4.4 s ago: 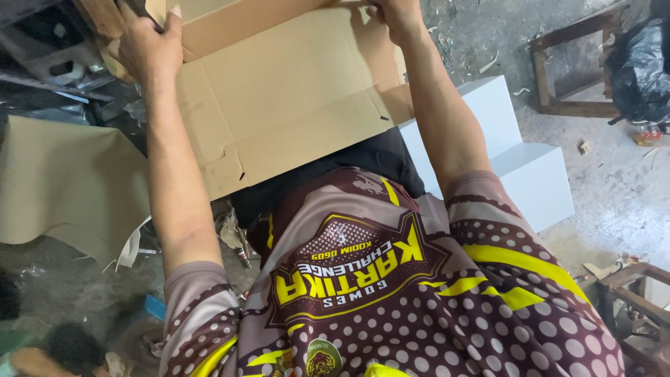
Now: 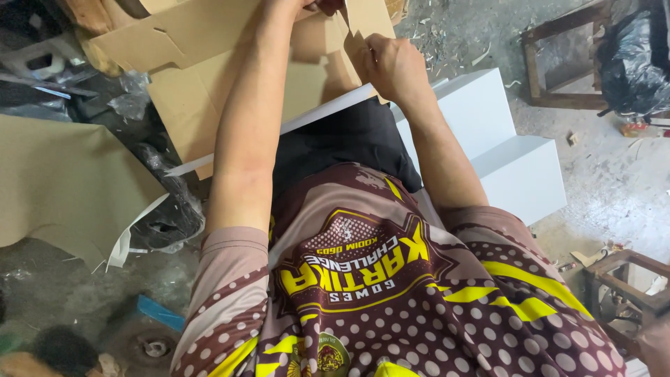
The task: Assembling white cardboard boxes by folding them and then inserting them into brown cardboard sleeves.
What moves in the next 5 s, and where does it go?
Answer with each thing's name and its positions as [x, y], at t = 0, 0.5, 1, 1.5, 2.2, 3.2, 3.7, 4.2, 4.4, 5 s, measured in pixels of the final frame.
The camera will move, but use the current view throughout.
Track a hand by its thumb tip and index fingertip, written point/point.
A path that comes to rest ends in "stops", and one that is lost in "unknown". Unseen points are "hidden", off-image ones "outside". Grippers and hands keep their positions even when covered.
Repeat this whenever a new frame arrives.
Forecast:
white folding cardboard box with brown interior: [274, 75] [273, 77] [269, 75] [269, 79] [270, 78] [264, 79] [265, 69] [257, 79] [247, 84] [243, 101]
right hand: [368, 46]/[381, 63] [367, 46]/[379, 63] [365, 44]/[381, 64] [359, 49]/[384, 77] [370, 56]/[386, 81] [362, 35]/[381, 46] [371, 30]/[382, 38] [367, 31]/[376, 36] [318, 50]/[321, 27] [237, 137]/[250, 131]

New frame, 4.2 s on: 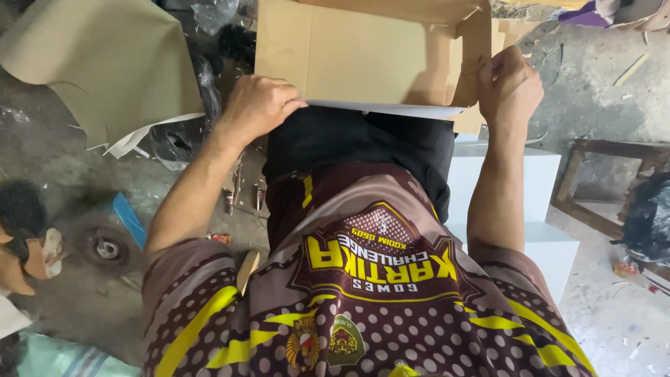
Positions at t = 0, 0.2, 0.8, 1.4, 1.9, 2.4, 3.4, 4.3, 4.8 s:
white folding cardboard box with brown interior: [377, 54] [372, 54] [362, 66] [371, 55] [380, 47] [385, 41] [389, 42] stops
left hand: [311, 105]/[296, 105] [308, 103]/[294, 101] [287, 117]/[286, 107] [311, 112]/[301, 99] [314, 110]/[303, 97] [281, 66]/[288, 62] [293, 8]/[293, 1] outside unknown
right hand: [492, 64]/[497, 73] [452, 58]/[470, 39] [335, 96]/[347, 96] [339, 97]/[345, 100] [325, 102]/[322, 78] [315, 102]/[298, 74] [310, 101]/[299, 74] [297, 55]/[322, 74] [301, 61]/[322, 76]

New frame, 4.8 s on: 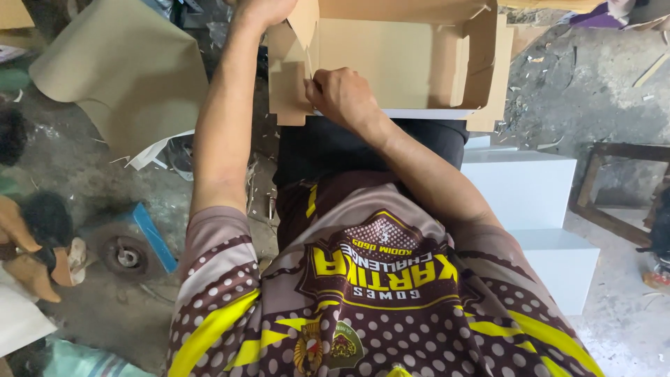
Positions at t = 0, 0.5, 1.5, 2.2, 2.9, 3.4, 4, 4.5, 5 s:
white folding cardboard box with brown interior: [394, 57] [393, 59] [392, 60] [399, 61] [390, 65] [395, 64] [392, 56] [428, 52] [416, 74]
right hand: [307, 82]/[327, 94] [309, 79]/[329, 95] [314, 86]/[326, 102] [550, 16]/outside [514, 41]/[506, 18] [522, 43]/[507, 11] [495, 13]/[477, 8] [552, 55]/[523, 53] [463, 113]/[472, 123]

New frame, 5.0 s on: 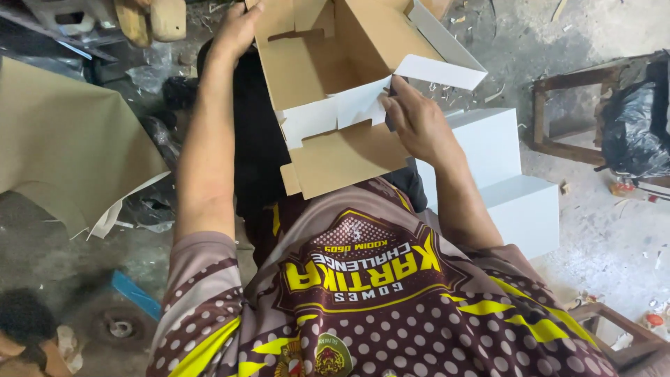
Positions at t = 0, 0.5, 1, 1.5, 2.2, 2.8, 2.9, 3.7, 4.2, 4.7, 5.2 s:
white folding cardboard box with brown interior: [335, 71] [322, 69] [317, 69] [319, 70] [319, 62] [320, 62] [318, 64] [315, 67] [307, 78] [309, 68] [312, 71]
left hand: [262, 5]/[269, 7] [244, 20]/[249, 16] [263, 33]/[255, 35] [311, 73]/[319, 61] [317, 80]/[324, 69] [319, 80]/[325, 70] [318, 79]/[325, 72] [315, 84]/[325, 75] [233, 124]/[237, 119] [269, 133]/[249, 110] [268, 117]/[260, 109]
right hand: [386, 100]/[397, 107] [374, 88]/[381, 85] [414, 109]/[389, 74] [372, 123]/[370, 79] [356, 92]/[376, 80] [370, 93]/[373, 79] [368, 93]/[370, 79] [360, 80]/[371, 49] [357, 81]/[364, 53] [360, 78]/[370, 49] [369, 87]/[374, 81]

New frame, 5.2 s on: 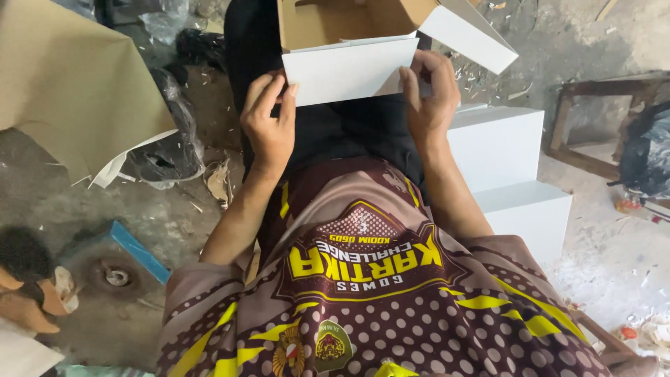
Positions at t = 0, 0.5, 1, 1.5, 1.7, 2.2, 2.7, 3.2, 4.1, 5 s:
left hand: [293, 85]/[286, 75] [294, 107]/[283, 95] [297, 110]/[285, 98] [292, 101]/[287, 89] [290, 95]/[288, 88] [288, 86]/[283, 65] [291, 82]/[293, 67] [295, 76]/[286, 69] [291, 68]/[289, 43] [296, 72]/[290, 47]
right hand: [406, 66]/[412, 60] [410, 91]/[419, 75] [415, 93]/[417, 83] [415, 88]/[415, 81] [412, 82]/[411, 79] [414, 77]/[419, 58] [417, 73]/[414, 55] [417, 60]/[425, 59] [411, 49]/[407, 21] [406, 49]/[404, 20]

